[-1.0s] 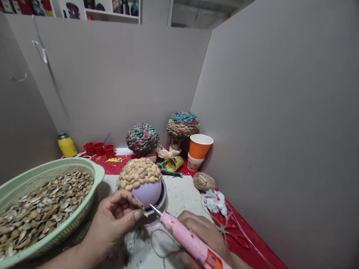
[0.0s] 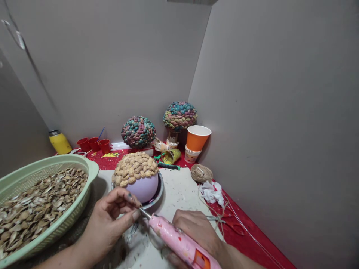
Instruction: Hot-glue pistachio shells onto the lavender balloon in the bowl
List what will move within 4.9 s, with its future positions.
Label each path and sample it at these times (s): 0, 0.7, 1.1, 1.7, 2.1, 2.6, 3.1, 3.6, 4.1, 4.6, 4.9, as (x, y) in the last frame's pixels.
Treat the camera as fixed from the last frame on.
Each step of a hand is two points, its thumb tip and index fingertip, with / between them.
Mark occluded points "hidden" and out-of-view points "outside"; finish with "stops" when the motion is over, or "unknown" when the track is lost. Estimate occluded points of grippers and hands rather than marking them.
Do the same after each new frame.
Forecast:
left hand: (138, 211)/(131, 206) (139, 210)/(132, 203) (137, 210)/(129, 201) (136, 208)/(128, 198) (133, 207)/(127, 199) (131, 205)/(126, 198) (131, 204)/(126, 196) (136, 210)/(130, 201) (135, 208)/(130, 199) stops
right hand: (168, 251)/(176, 248) (166, 248)/(178, 246) (167, 246)/(177, 244) (167, 243)/(177, 242) (166, 242)/(177, 242) (167, 242)/(177, 241) (166, 245)/(176, 240) (164, 245)/(178, 244) (159, 248)/(178, 245) (157, 248)/(174, 241) (157, 248)/(173, 241)

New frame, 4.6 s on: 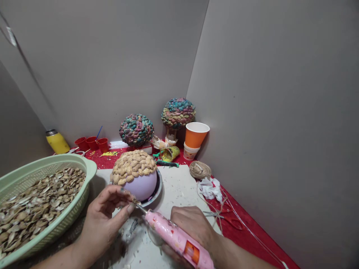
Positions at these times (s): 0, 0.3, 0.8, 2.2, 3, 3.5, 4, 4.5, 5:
pink hot glue gun: (173, 237) (173, 237) (173, 236) (183, 183) (165, 202) stops
single pistachio shell: (135, 202) (135, 201) (135, 201) (116, 183) (112, 185) (119, 182) (124, 179) stops
left hand: (132, 205)/(127, 195) (131, 204)/(125, 196) (131, 203)/(124, 196) (116, 187)/(110, 184) (115, 185)/(112, 186) (123, 181)/(120, 182) (124, 181)/(124, 182) (125, 183)/(129, 183) (123, 185)/(125, 182)
right hand: (155, 245)/(172, 238) (155, 245)/(171, 238) (156, 243)/(171, 236) (178, 183)/(185, 189) (157, 168)/(155, 162) (132, 161)/(126, 158) stops

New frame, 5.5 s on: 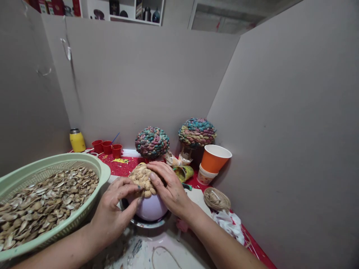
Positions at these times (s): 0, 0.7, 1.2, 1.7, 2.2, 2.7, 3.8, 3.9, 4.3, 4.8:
left hand: (138, 196)/(142, 191) (136, 197)/(142, 189) (134, 179)/(134, 167) (139, 179)/(140, 168) (141, 180)/(141, 170) (138, 181)/(137, 167) (142, 186)/(136, 166) (142, 186)/(136, 166) (143, 190)/(136, 167) (143, 189)/(136, 167)
right hand: (151, 174)/(145, 168) (151, 176)/(145, 169) (153, 174)/(147, 167) (149, 197)/(140, 197) (149, 197)/(141, 200) (160, 185)/(153, 178) (155, 173)/(150, 161) stops

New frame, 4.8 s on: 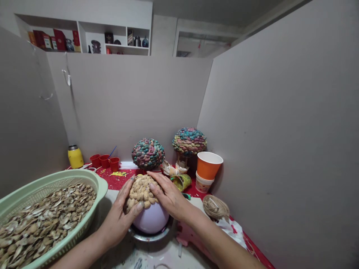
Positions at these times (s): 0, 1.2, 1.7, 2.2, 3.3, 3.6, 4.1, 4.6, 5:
left hand: (140, 202)/(133, 180) (136, 195)/(134, 178) (138, 195)/(135, 179) (140, 199)/(134, 179) (137, 197)/(131, 180) (131, 192)/(128, 181) (124, 191)/(125, 183) (124, 193)/(127, 187) (124, 193)/(127, 187)

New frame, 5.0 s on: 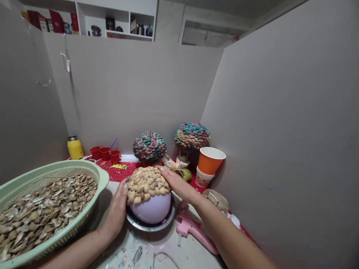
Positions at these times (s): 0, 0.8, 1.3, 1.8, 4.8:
shell-covered lavender balloon: (149, 195) (148, 198) (146, 196) (145, 188) (147, 187)
left hand: (125, 184)/(128, 179) (123, 185)/(129, 181) (122, 182)/(130, 178) (112, 171)/(123, 164) unknown
right hand: (160, 167)/(152, 168) (162, 170)/(151, 172) (155, 195)/(155, 166) (161, 171)/(159, 159) (175, 181)/(167, 166)

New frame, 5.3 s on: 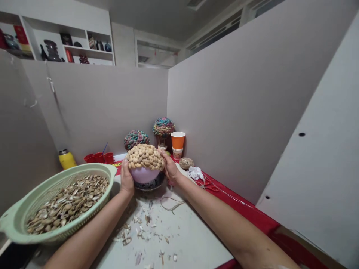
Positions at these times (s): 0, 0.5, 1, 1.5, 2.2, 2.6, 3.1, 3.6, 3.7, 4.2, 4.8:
shell-covered lavender balloon: (145, 164) (148, 164) (148, 165) (150, 165) (148, 165) (154, 164) (152, 165) (153, 167) (152, 167) (149, 170) (149, 170)

